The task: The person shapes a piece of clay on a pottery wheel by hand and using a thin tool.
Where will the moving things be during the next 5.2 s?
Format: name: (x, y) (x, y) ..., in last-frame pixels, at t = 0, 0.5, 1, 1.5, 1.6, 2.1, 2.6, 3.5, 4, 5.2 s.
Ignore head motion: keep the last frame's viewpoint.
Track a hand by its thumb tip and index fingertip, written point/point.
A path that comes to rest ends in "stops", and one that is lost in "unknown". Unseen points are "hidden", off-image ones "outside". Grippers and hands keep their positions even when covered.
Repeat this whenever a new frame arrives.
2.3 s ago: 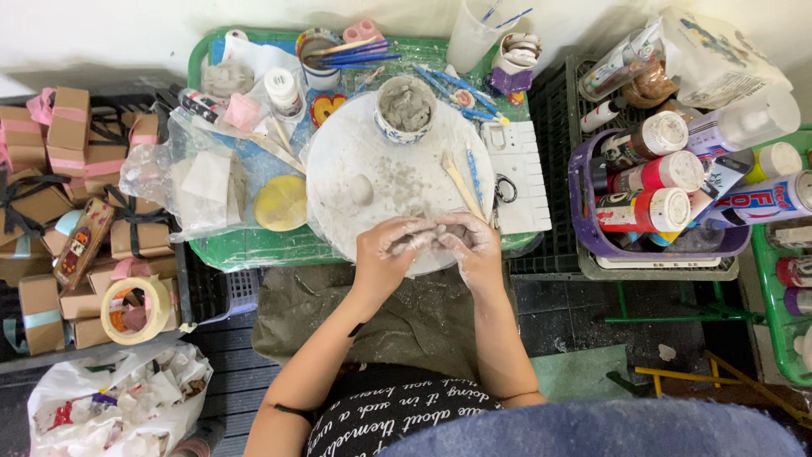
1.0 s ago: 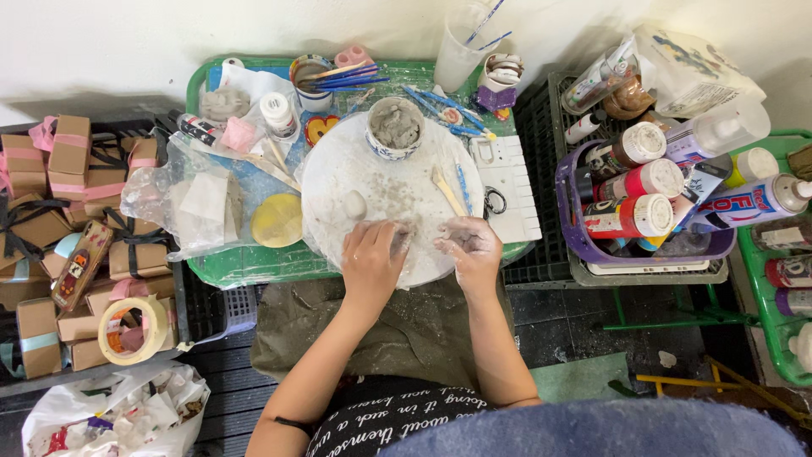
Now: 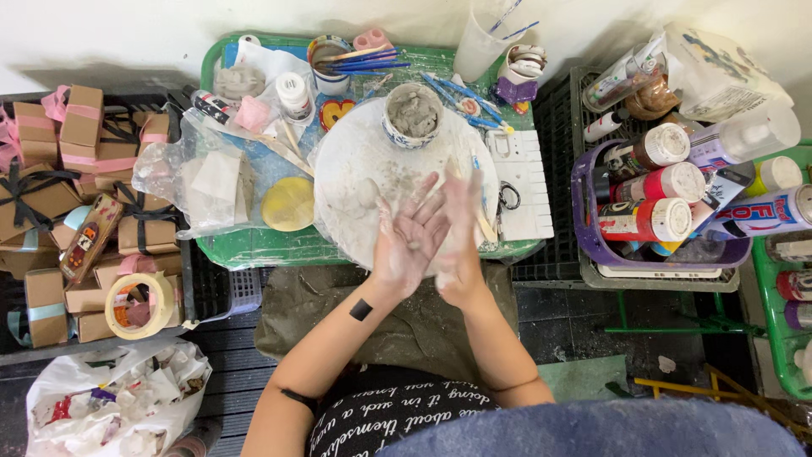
small grey clay piece: (434, 241) (427, 235) (421, 230) (415, 224) (416, 226) (460, 242) (468, 218) (448, 205) (430, 222) (444, 225)
left hand: (375, 195)/(434, 177) (370, 228)/(417, 172) (387, 197)/(443, 185) (374, 168)/(438, 150) (373, 172)/(436, 153) (364, 235)/(389, 206) (374, 251)/(373, 234) (381, 253)/(381, 236) (416, 242)/(418, 213) (434, 246)/(434, 216)
right hand: (442, 279)/(463, 180) (400, 326)/(420, 201) (419, 230)/(442, 146) (418, 234)/(422, 209) (416, 235)/(419, 212) (435, 241)/(443, 227) (450, 208)/(448, 189) (434, 204)/(425, 183) (434, 230)/(432, 213) (451, 225)/(455, 211)

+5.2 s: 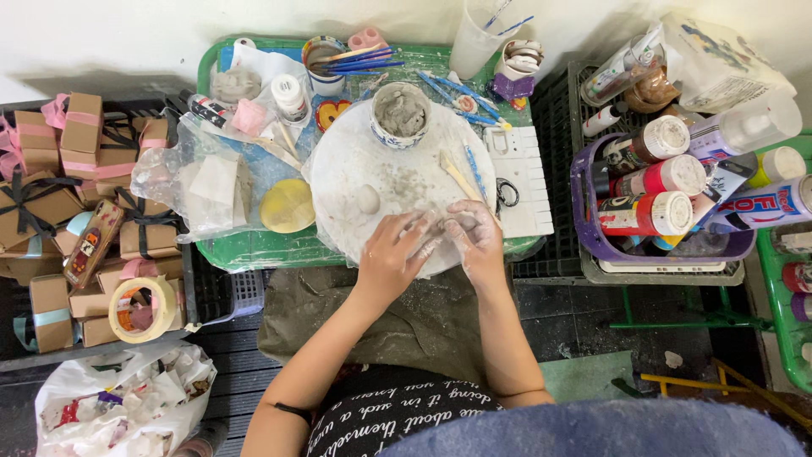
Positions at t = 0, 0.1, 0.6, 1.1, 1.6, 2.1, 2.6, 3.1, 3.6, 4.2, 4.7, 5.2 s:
small grey clay piece: (440, 226) (441, 226) (434, 238) (451, 241) hidden hidden hidden hidden hidden hidden (420, 232) (458, 241)
left hand: (429, 247)/(429, 217) (427, 245)/(433, 223) (427, 243)/(422, 230) (398, 235)/(414, 194) (404, 219)/(431, 194) (397, 299)/(415, 215) (381, 250)/(425, 188) (397, 223)/(437, 158) (424, 244)/(458, 192) (394, 196)/(452, 166) (388, 185)/(448, 176) (421, 217)/(447, 193)
right hand: (447, 226)/(452, 212) (445, 229)/(451, 217) (440, 244)/(438, 239) (446, 238)/(446, 222) (410, 264)/(425, 188) (402, 329)/(412, 199) (411, 270)/(434, 177) (422, 310)/(446, 206) (447, 241)/(490, 172) (385, 254)/(392, 189) (431, 246)/(440, 223) (441, 238)/(448, 223)

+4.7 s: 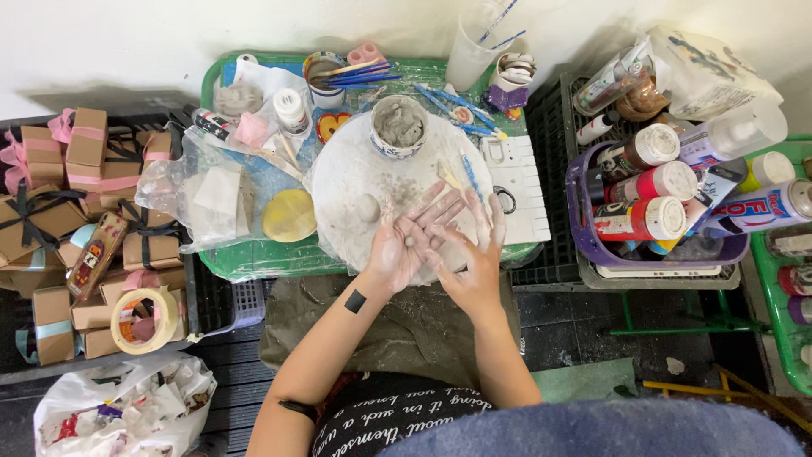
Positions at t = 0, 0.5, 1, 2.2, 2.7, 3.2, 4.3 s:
small grey clay piece: (416, 239) (453, 248) (427, 253) (428, 256) (433, 259) (457, 246) (440, 255)
left hand: (385, 193)/(443, 184) (417, 223)/(442, 201) (419, 258)/(423, 248) (412, 263)/(417, 255) (418, 268)/(423, 254) (416, 250)/(416, 234) (439, 255)/(443, 241)
right hand: (427, 252)/(435, 230) (437, 245)/(444, 229) (438, 257)/(436, 243) (435, 264)/(438, 251) (439, 264)/(440, 253) (457, 253)/(462, 239) (453, 257)/(463, 236)

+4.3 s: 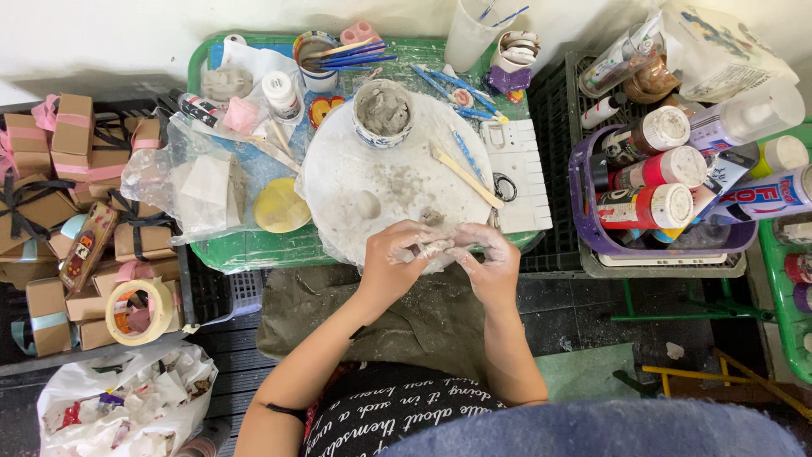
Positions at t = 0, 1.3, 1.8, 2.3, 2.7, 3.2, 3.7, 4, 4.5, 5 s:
small grey clay piece: (438, 249) (472, 218) (421, 244) (425, 247) (426, 251) (428, 253) (423, 254) (418, 258) stops
left hand: (437, 249)/(441, 235) (408, 248)/(401, 237) (417, 250)/(418, 237) (415, 257)/(411, 245) (413, 259)/(412, 240) (415, 259)/(415, 243) stops
right hand: (451, 250)/(462, 228) (455, 211)/(452, 196) (430, 249)/(427, 233) (435, 250)/(433, 236) (430, 253)/(433, 239) (428, 256)/(430, 241) (431, 264)/(433, 235) (428, 259)/(428, 245) (433, 253)/(436, 241) (425, 267)/(429, 245)

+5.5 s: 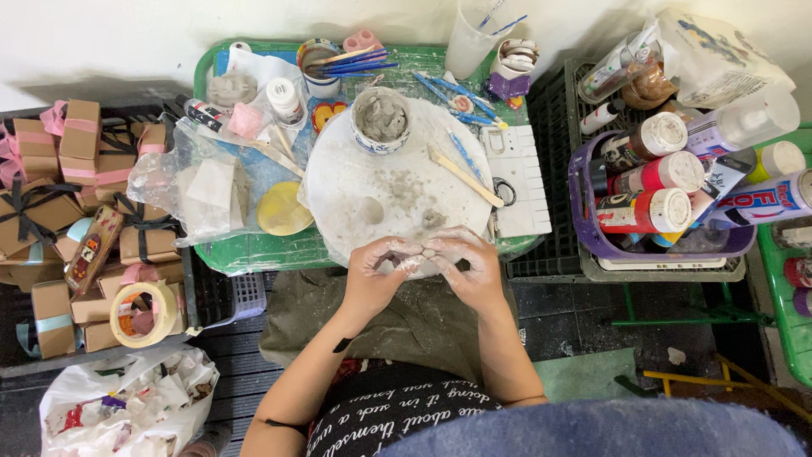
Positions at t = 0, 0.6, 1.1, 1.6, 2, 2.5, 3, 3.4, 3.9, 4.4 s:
small grey clay piece: (421, 258) (423, 256) (426, 256) (428, 256) (428, 252) (440, 254) (436, 236) (402, 227) (397, 228) (399, 237)
smooth grey clay ball: (369, 211) (369, 211) (369, 211) (369, 211) (369, 211) (369, 211) (372, 209) (383, 217) stops
left hand: (417, 262)/(417, 249) (413, 261)/(412, 246) (415, 261)/(413, 245) (413, 263)/(410, 255) (412, 258)/(414, 243) (405, 253)/(404, 237) (372, 229)/(365, 191) (388, 236)/(375, 204) (383, 240)/(382, 205) (388, 244)/(390, 229)
right hand: (433, 258)/(431, 244) (430, 265)/(432, 240) (432, 262)/(438, 247) (432, 260)/(434, 248) (432, 259)/(434, 246) (439, 254)/(442, 239) (434, 245)/(436, 229) (406, 236)/(412, 218) (401, 235)/(411, 224) (407, 244)/(415, 233)

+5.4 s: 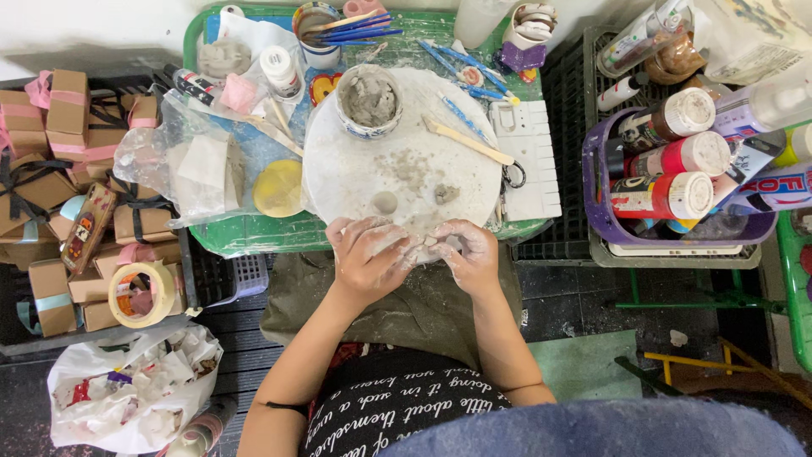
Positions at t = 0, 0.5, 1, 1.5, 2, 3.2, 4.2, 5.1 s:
small grey clay piece: (431, 244) (474, 230) (457, 239) (448, 243) (445, 246) (403, 222) (393, 218) (394, 216)
left hand: (410, 249)/(406, 240) (430, 211)/(442, 190) (435, 250)/(438, 237) (439, 253)/(439, 232) (435, 255)/(427, 220) (367, 230)/(354, 202) (382, 229)/(378, 200) (385, 224)/(382, 198)
right hand: (433, 247)/(439, 233) (473, 233)/(482, 222) (456, 248)/(464, 232) (450, 248)/(457, 236) (446, 250)/(456, 238) (407, 228)/(412, 212) stops

